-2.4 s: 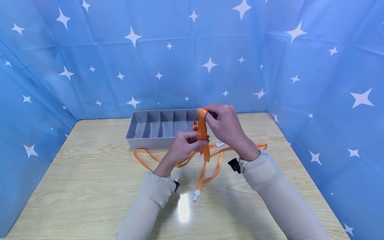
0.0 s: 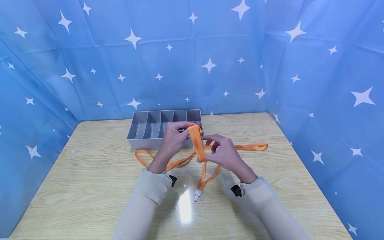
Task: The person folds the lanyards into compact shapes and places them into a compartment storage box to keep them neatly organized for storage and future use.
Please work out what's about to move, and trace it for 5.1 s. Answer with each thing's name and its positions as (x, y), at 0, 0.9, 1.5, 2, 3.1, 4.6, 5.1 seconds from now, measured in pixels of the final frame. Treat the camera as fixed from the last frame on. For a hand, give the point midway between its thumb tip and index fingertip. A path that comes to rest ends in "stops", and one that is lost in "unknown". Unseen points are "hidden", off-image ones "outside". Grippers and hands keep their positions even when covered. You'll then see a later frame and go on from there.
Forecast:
left hand: (201, 127) (204, 130) (201, 127) (201, 129) (206, 138) (205, 141) (200, 141)
right hand: (204, 150) (199, 154) (199, 153) (199, 157) (204, 150) (208, 146) (205, 139)

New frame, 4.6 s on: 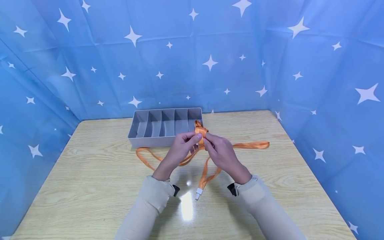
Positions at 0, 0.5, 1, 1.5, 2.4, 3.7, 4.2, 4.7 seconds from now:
orange lanyard: (201, 137) (197, 134) (185, 126) (178, 123) (182, 126) (181, 129) stops
left hand: (206, 139) (201, 139) (190, 131) (184, 126) (186, 128) (189, 124) (194, 137) (200, 154)
right hand: (209, 144) (206, 138) (207, 128) (208, 127) (206, 128) (208, 128) (209, 143) (209, 147)

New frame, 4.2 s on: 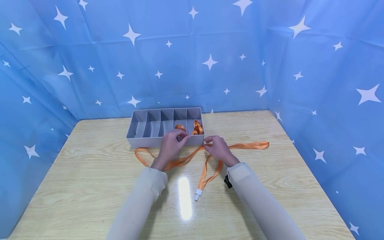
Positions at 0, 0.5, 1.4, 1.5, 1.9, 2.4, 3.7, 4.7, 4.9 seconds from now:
orange lanyard: (176, 163) (181, 163) (190, 152) (190, 151) (189, 148) (187, 141) (189, 123) (192, 132) (192, 133)
left hand: (194, 137) (200, 155) (197, 155) (197, 154) (194, 149) (190, 144) (191, 119) (192, 116) (191, 114)
right hand: (208, 144) (209, 148) (206, 148) (206, 147) (208, 143) (209, 138) (199, 146) (199, 156) (197, 156)

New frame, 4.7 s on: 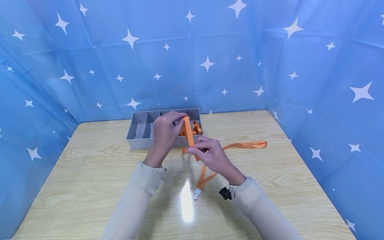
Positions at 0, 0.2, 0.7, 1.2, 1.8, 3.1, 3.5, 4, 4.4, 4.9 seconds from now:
orange lanyard: (188, 131) (189, 131) (188, 134) (189, 133) (192, 134) (190, 137) (189, 136) (188, 135) (187, 134) (187, 139)
right hand: (196, 154) (195, 154) (194, 153) (196, 149) (199, 137) (190, 147) (188, 146) (190, 149) (192, 148) (190, 153)

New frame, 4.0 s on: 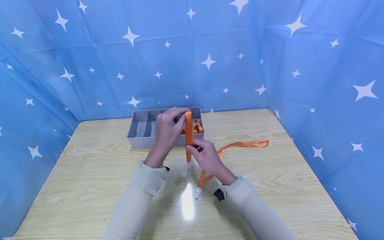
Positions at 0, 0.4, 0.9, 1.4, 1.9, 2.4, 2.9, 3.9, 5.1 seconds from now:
orange lanyard: (189, 134) (188, 133) (188, 138) (192, 139) (196, 137) (199, 134) (200, 134) (203, 135) (201, 127)
left hand: (193, 111) (190, 111) (188, 112) (190, 117) (199, 126) (199, 133) (201, 138) (205, 145) (200, 137)
right hand: (191, 147) (193, 147) (191, 152) (195, 145) (200, 136) (203, 127) (205, 126) (206, 124) (211, 126)

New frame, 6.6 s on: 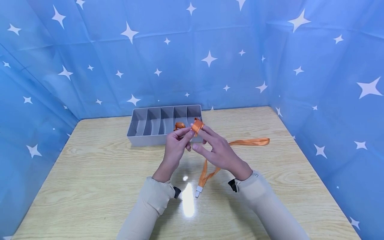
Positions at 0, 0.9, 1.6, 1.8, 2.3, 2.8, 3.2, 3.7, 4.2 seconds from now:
orange lanyard: (197, 127) (195, 126) (192, 125) (192, 125) (181, 121) (169, 116) (162, 116) (164, 119) (166, 122)
left hand: (198, 130) (200, 131) (198, 131) (197, 131) (187, 125) (174, 119) (168, 118) (169, 122) (170, 124)
right hand: (197, 137) (195, 142) (198, 138) (200, 137) (201, 132) (207, 121) (206, 123) stops

